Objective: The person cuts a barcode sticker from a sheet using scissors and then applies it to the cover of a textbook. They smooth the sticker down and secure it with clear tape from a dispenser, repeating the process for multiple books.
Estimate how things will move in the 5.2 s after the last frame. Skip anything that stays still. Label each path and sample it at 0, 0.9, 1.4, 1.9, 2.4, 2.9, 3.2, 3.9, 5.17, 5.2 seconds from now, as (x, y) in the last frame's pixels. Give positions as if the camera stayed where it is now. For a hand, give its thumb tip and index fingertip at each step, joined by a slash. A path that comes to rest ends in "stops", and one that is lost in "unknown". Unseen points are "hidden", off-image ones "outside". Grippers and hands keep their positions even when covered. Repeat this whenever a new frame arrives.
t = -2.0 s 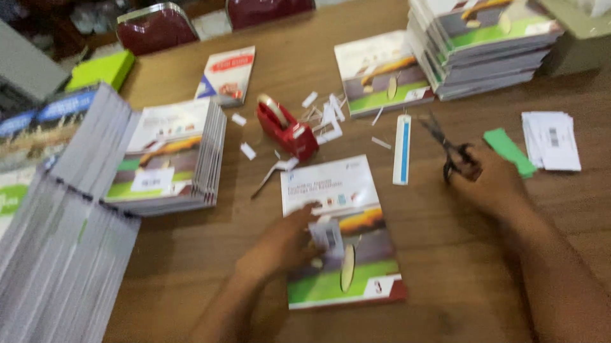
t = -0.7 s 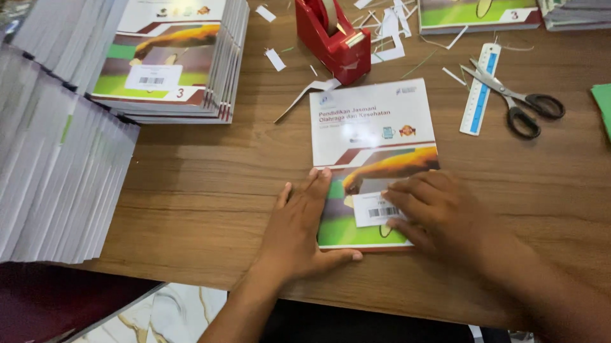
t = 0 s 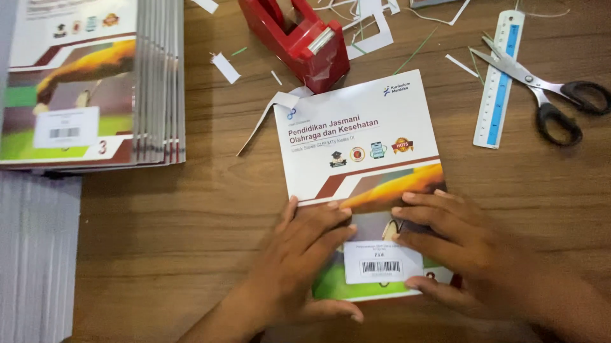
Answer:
white barcode sticker: (382, 261) (373, 252) (370, 249) (371, 261) (380, 266) stops
left hand: (361, 320)/(353, 231) (353, 288)/(343, 244) (349, 286)/(339, 242) (308, 238)/(296, 206) (310, 231)/(304, 201) (307, 226)/(307, 198) (311, 233)/(305, 196) stops
right hand: (413, 287)/(395, 237) (408, 287)/(389, 237) (409, 294)/(392, 238) (412, 306)/(394, 242) (421, 301)/(404, 238) (496, 188)/(511, 147) (540, 147)/(581, 94) (554, 136)/outside (320, 34)/(315, 2) (322, 35)/outside

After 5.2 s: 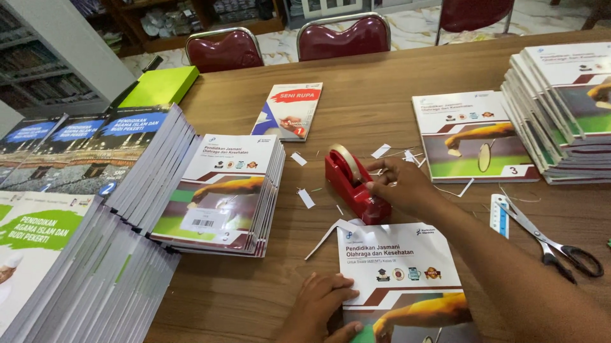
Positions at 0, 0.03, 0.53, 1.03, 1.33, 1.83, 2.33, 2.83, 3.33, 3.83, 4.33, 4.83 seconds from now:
red tape dispenser: (355, 186) (355, 186) (355, 186) (355, 186) (355, 181) (352, 177) (352, 180) (351, 175) (350, 178) (343, 185) (346, 184) (363, 202)
strip of clear tape: hidden hidden (389, 214) (389, 215) (387, 213) (387, 211) (387, 209) (385, 214) (385, 220) (399, 221) (402, 224) (405, 246)
left hand: (359, 327)/(357, 299) (359, 327)/(357, 299) (357, 329)/(354, 299) (352, 282)/(351, 254) (379, 184)/(380, 169) (381, 194)/(385, 190) (369, 205)/(380, 187) (367, 200)/(380, 190) (375, 200)/(381, 198) (391, 193)/(391, 189) (397, 188)/(394, 186) (375, 243)/(385, 241)
right hand: (373, 189)/(370, 171) (374, 189)/(371, 170) (403, 230)/(399, 217) (407, 225)/(396, 228) (401, 224)/(396, 225) (402, 226)/(397, 224) (403, 226)/(400, 224) (404, 232)/(400, 227) (401, 235)/(400, 230) (407, 233)/(407, 231) (411, 234)/(408, 230) (423, 257)/(422, 251)

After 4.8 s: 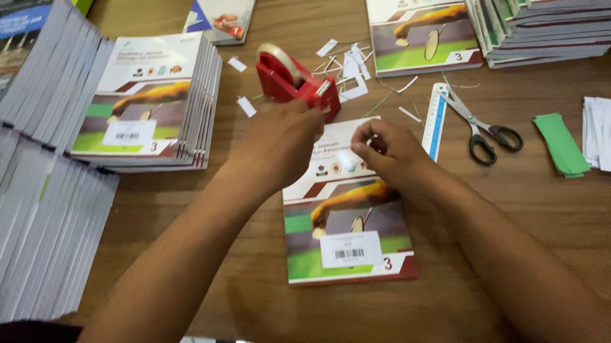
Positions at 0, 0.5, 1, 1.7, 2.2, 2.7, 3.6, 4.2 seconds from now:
strip of clear tape: (337, 136) (348, 237) (347, 234) (340, 232) (343, 240) stops
left hand: (303, 134)/(315, 131) (316, 243)/(317, 242) (312, 243)/(321, 236) (308, 237)/(308, 233) (310, 243)/(309, 240) (307, 248)/(310, 232) stops
right hand: (357, 147)/(357, 143) (383, 238)/(375, 234) (380, 242)/(375, 239) (379, 248)/(369, 237) (386, 262)/(382, 249) (386, 262)/(383, 250) (385, 263)/(378, 247) (382, 261)/(376, 244)

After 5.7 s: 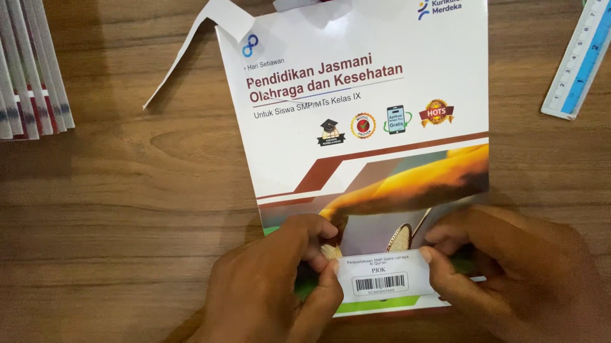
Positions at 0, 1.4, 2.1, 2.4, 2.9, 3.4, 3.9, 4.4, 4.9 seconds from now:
white barcode sticker: (384, 277) (386, 281) (377, 273) (381, 262) stops
textbook with badminton cover: (367, 154) (367, 154) (379, 175) (383, 176) stops
strip of clear tape: (381, 254) (393, 282) (386, 294) (391, 287) stops
left hand: (330, 276)/(333, 238) (341, 278)/(319, 212) (333, 289)/(325, 221) (334, 291)/(327, 222) (336, 278)/(318, 209) (328, 47)/outside outside unknown
right hand: (436, 274)/(435, 249) (453, 280)/(455, 267) outside/(381, 299) outside/(469, 287) outside/(463, 292) (492, 287)/(498, 266) (530, 181)/(530, 124) outside outside

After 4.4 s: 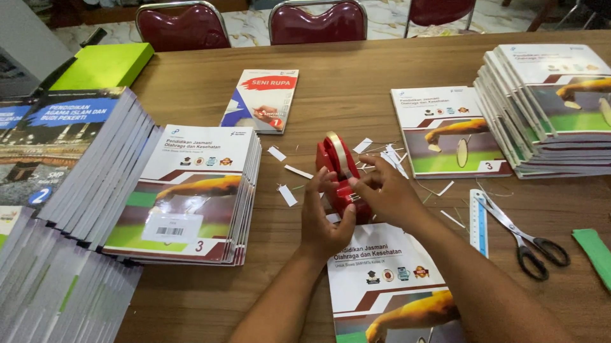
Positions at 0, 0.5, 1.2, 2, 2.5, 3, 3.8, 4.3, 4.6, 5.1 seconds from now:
red tape dispenser: (342, 178) (340, 180) (345, 175) (346, 177) (348, 178) (350, 176) (352, 178) (355, 204) stops
strip of clear tape: hidden (369, 207) (371, 213) (371, 220) (372, 221) (376, 222) (382, 220) outside outside outside
left hand: (352, 206)/(326, 169) (355, 205)/(350, 182) (357, 203)/(367, 195) (357, 203)/(367, 195) (358, 205)/(365, 194) (370, 207)/(378, 207) (370, 209)/(376, 198) outside outside outside
right hand: (356, 189)/(360, 161) (379, 219)/(382, 196) (383, 227)/(376, 227) (395, 231)/(380, 231) (388, 243)/(382, 236) (389, 242)/(385, 240) (391, 238)/(385, 234) outside outside outside

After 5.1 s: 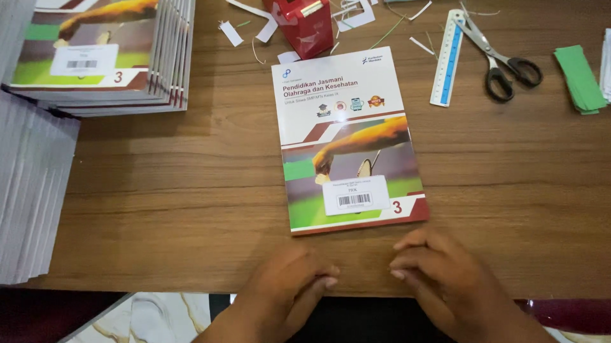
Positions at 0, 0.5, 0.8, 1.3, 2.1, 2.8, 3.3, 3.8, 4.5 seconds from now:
strip of clear tape: (365, 275) (359, 201) (355, 194) (352, 194) (352, 197) (350, 196) (356, 192) (357, 199) (356, 203)
left hand: (328, 285)/(334, 276) (324, 204)/(330, 197) (325, 201)/(329, 197) (322, 198)/(321, 178) (323, 206)/(321, 187) (322, 205)/(322, 181) (329, 200)/(326, 180) (377, 252)/(363, 196) (347, 241)/(329, 202)
right hand: (405, 281)/(397, 272) (398, 213)/(393, 212) (389, 206)/(382, 204) (393, 215)/(391, 210) (391, 218)/(386, 209) (386, 215)/(383, 206) (392, 193)/(390, 186) (368, 220)/(368, 195) (376, 223)/(389, 199)

